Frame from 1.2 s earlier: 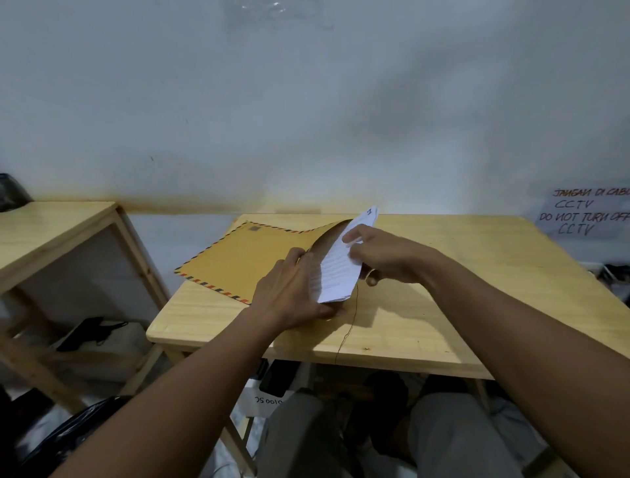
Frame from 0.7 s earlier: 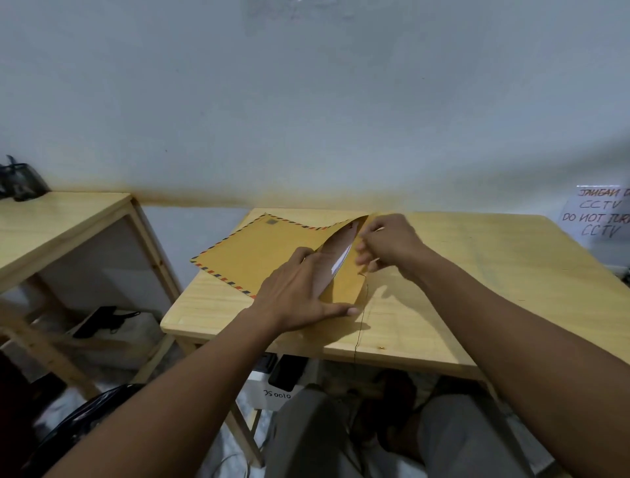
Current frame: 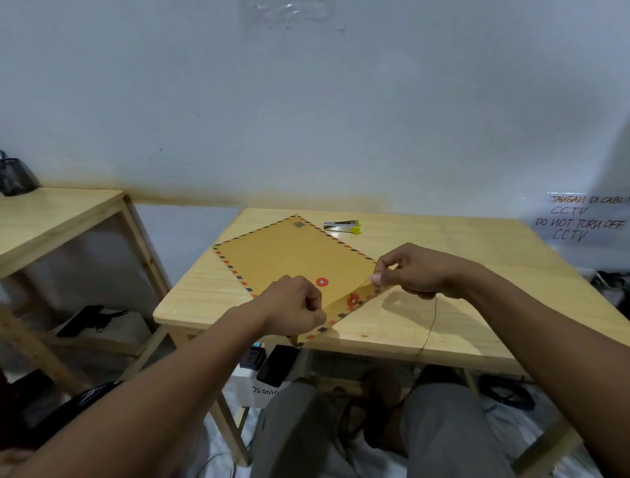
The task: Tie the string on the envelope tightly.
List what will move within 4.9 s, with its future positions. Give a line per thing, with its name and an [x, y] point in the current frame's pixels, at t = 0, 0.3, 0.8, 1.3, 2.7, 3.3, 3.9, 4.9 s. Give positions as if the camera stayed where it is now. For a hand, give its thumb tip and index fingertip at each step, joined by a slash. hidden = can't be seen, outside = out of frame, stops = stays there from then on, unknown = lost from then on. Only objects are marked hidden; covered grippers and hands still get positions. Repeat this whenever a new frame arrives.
brown string-tie envelope with striped border: [298, 268] [291, 270] [287, 270] stops
left hand: [320, 314]/[314, 322] [326, 323]/[301, 297] [315, 325]/[291, 283] [316, 325]/[292, 282] [312, 332]/[290, 282] [314, 332]/[292, 283] [329, 314]/[294, 289] [325, 320]/[286, 284]
right hand: [371, 278]/[380, 289] [315, 270]/[320, 273] [297, 291]/[301, 287] [304, 284]/[309, 282] [300, 295]/[302, 291] [309, 284]/[316, 282] [297, 288]/[301, 286] [347, 301]/[342, 299]

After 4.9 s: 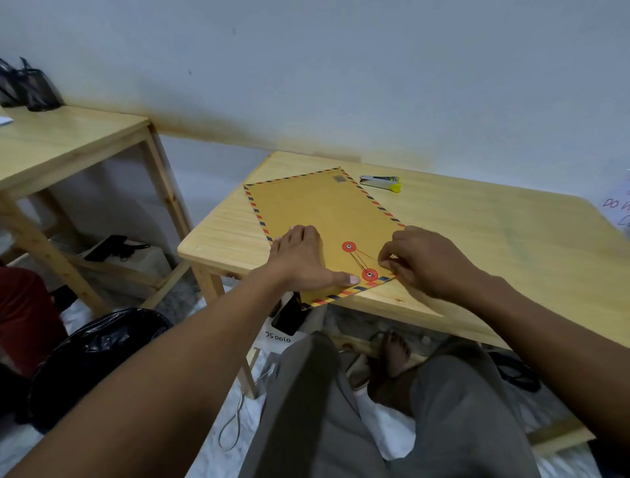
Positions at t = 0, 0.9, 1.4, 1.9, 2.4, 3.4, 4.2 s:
brown string-tie envelope with striped border: [319, 225] [319, 223] [332, 237] [436, 89] [499, 193] [472, 245] [474, 246]
small yellow and silver stapler: [380, 183] [380, 183] [380, 183] [380, 183] [380, 183] [380, 183] [372, 195]
left hand: [357, 277]/[315, 235] [347, 286]/[323, 232] [298, 299]/[310, 293] outside [477, 140]/[448, 97] [394, 206]/[383, 180] [370, 194]/[365, 191]
right hand: [383, 260]/[377, 258] [361, 235]/[361, 233] [414, 314]/[414, 299] outside [602, 121]/[585, 109] [447, 199]/[453, 185] [422, 213]/[427, 204]

